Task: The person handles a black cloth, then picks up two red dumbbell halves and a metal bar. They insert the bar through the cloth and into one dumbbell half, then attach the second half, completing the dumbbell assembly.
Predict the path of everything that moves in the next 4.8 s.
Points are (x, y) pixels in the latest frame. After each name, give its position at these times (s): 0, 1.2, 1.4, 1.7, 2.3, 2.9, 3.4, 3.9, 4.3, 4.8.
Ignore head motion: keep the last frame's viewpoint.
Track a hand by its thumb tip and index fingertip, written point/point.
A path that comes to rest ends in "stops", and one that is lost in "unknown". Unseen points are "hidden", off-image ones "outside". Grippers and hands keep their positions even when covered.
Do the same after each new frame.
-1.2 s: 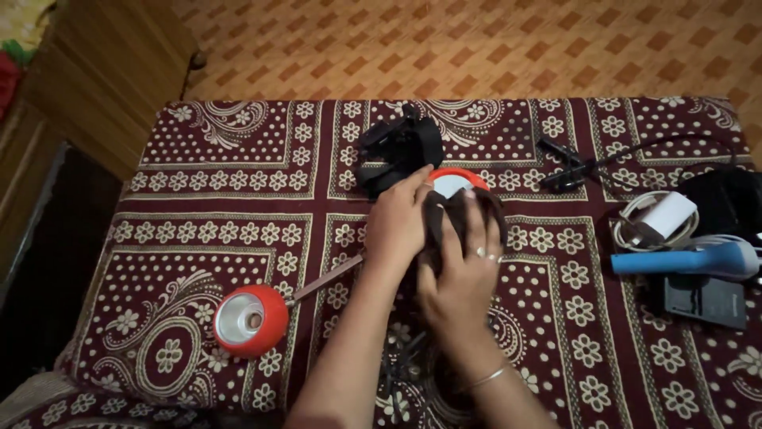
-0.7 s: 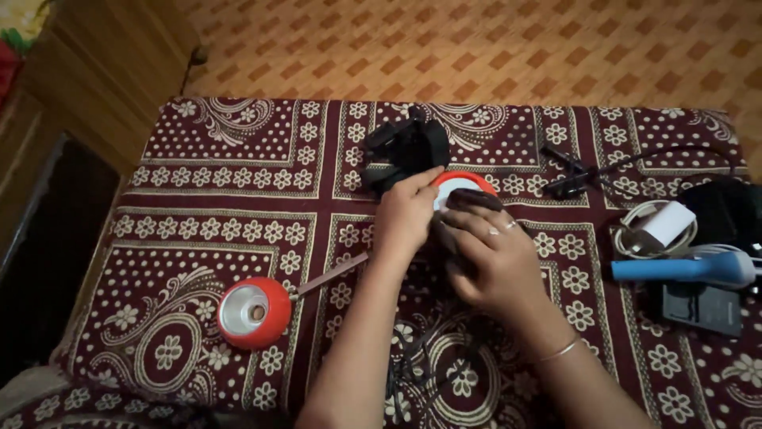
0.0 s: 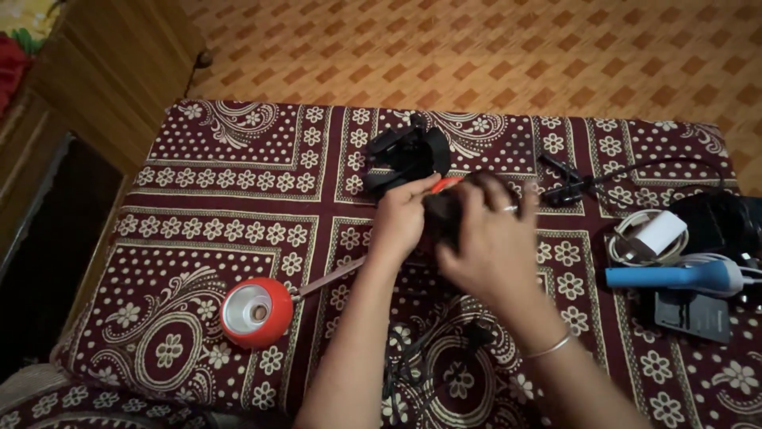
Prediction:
dark cloth: (462, 205) (480, 222) (527, 228) (491, 232) (491, 208) (495, 211) (501, 220) (484, 215) (479, 213) (506, 216)
left hand: (424, 188)/(438, 175) (430, 189)/(438, 176) (437, 198)/(442, 186) (455, 189)/(450, 173) (446, 199)/(448, 173) (449, 199)/(453, 172) (449, 196)/(454, 172) (442, 198)/(448, 175) (441, 199)/(448, 175) (447, 199)/(448, 176)
right hand: (445, 241)/(468, 185) (476, 274)/(466, 220) (538, 240)/(530, 196) (494, 241)/(505, 208) (492, 205)/(488, 193) (494, 215)/(496, 197) (505, 197)/(499, 195) (487, 215)/(488, 205) (489, 207)/(488, 184) (501, 199)/(525, 188)

